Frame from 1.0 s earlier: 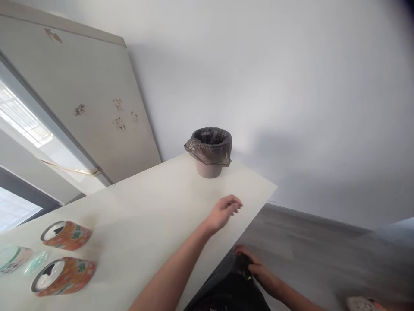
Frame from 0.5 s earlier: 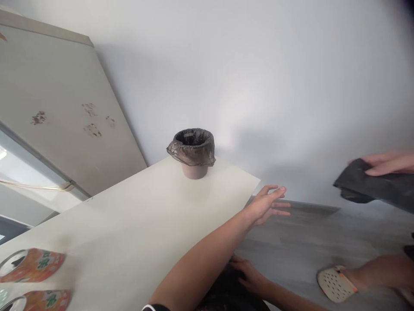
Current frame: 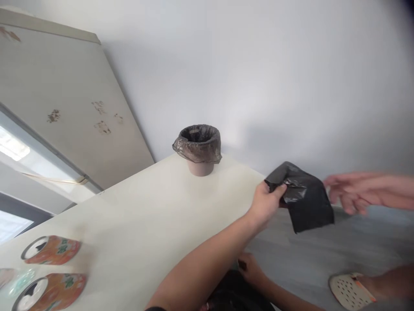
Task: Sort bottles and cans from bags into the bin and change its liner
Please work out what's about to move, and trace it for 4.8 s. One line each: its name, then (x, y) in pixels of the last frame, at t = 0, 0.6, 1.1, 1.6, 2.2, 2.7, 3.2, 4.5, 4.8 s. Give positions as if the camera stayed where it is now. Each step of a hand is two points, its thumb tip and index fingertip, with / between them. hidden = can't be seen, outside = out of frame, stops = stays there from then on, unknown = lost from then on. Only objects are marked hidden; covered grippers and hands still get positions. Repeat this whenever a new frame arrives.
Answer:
opaque black plastic trash bag: (303, 197) (160, 216) (148, 225) (140, 231) (136, 209) (143, 201) (133, 207) (102, 246) (118, 226)
left hand: (294, 183)/(289, 180) (156, 209)/(161, 212) (142, 215)/(149, 217) (135, 219)/(143, 223) (117, 223)/(123, 219) (111, 219)/(116, 217) (89, 227)/(90, 227) (152, 220)/(150, 215) (130, 219)/(134, 215)
right hand: (237, 262)/(238, 268) (228, 250)/(222, 248) unknown

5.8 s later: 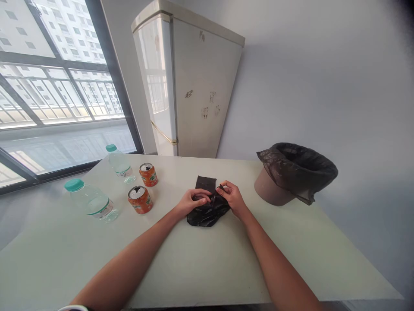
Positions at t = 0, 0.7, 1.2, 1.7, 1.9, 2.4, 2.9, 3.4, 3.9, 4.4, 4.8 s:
opaque black plastic trash bag: (207, 207) (210, 207) (206, 203) (208, 202) (205, 204) (209, 185) (213, 189) (211, 190) (215, 191) (221, 190) (216, 191)
left hand: (207, 200)/(211, 196) (208, 199)/(205, 201) (203, 192)/(201, 191) (206, 196)/(201, 194) (204, 197)/(198, 200) (192, 181)/(187, 187) (201, 193)/(193, 188) (189, 182)/(187, 181) (193, 182)/(192, 181) (205, 198)/(202, 187) (189, 179)/(191, 181)
right hand: (217, 189)/(221, 190) (223, 184)/(227, 186) (214, 188)/(218, 184) (216, 188)/(220, 189) (199, 204)/(208, 206) (229, 185)/(232, 186) (231, 189)/(228, 183) (230, 190)/(230, 184) (232, 185)/(229, 183) (245, 183)/(242, 179) (242, 182)/(239, 179)

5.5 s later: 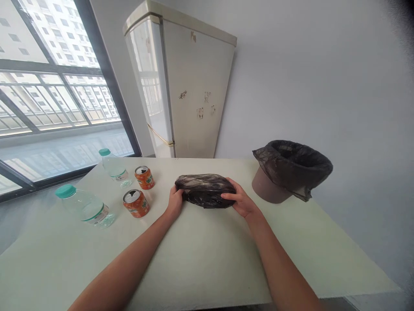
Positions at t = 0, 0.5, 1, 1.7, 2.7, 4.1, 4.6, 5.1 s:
opaque black plastic trash bag: (206, 191) (212, 191) (209, 192) (209, 194) (204, 207) (213, 200) (259, 212) (277, 233)
left hand: (187, 188)/(188, 185) (196, 195)/(195, 185) (189, 190)/(191, 186) (196, 192)/(196, 187) (188, 186)/(182, 185) (204, 213)/(208, 199) (205, 199)/(204, 194) (205, 198)/(204, 196)
right hand: (222, 192)/(219, 182) (234, 184)/(231, 179) (230, 189)/(230, 184) (230, 188)/(230, 183) (236, 210)/(223, 211) (225, 223)/(222, 225) (327, 239)/(331, 243) (347, 241)/(353, 228)

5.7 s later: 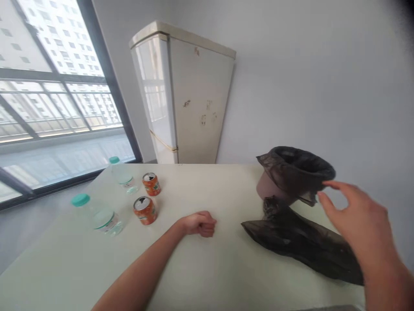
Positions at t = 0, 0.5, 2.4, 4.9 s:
small mauve waste bin: (285, 183) (263, 169) (177, 190) (177, 190)
translucent dark bin liner: (297, 172) (274, 152) (181, 179) (181, 179)
clear plastic bottle with teal cap: (100, 216) (100, 216) (200, 142) hidden
clear plastic bottle with teal cap: (123, 175) (123, 175) (123, 175) (206, 155)
left hand: (217, 221)/(200, 222) (213, 247)/(198, 236) (215, 234)/(201, 230) (215, 236)/(199, 233)
right hand: (319, 191)/(321, 181) (266, 160)/(272, 156) (213, 139)/(212, 130) (211, 144)/(212, 135)

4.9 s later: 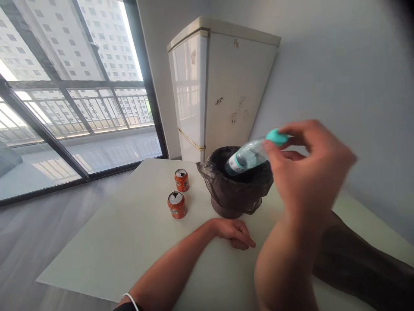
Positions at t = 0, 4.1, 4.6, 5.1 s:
orange soda can: (182, 180) (200, 148) (249, 170) (223, 183)
right hand: (269, 143)/(273, 132) (231, 155)/(230, 157) (251, 159)/(250, 162) (262, 154)/(261, 156)

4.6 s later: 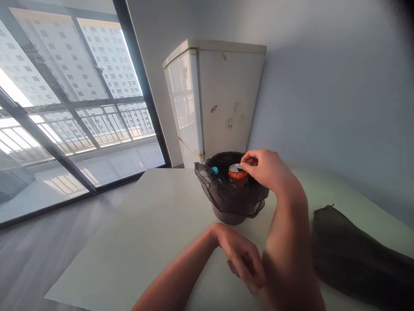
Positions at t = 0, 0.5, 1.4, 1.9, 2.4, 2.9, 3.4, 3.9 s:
translucent dark bin liner: (232, 187) (236, 185) (221, 181) (219, 183) (219, 181) (221, 167) (212, 172) (216, 168)
orange soda can: (238, 175) (213, 190) stops
left hand: (254, 289)/(239, 282) (205, 159)/(200, 168) (161, 143)/(160, 161) (174, 161)/(173, 175) unknown
right hand: (244, 164)/(244, 167) (256, 158)/(257, 160) (247, 156)/(250, 160) (251, 193)/(242, 182) (245, 179)/(236, 171) (269, 137)/(245, 141) (262, 144)/(261, 143) (261, 135)/(246, 138)

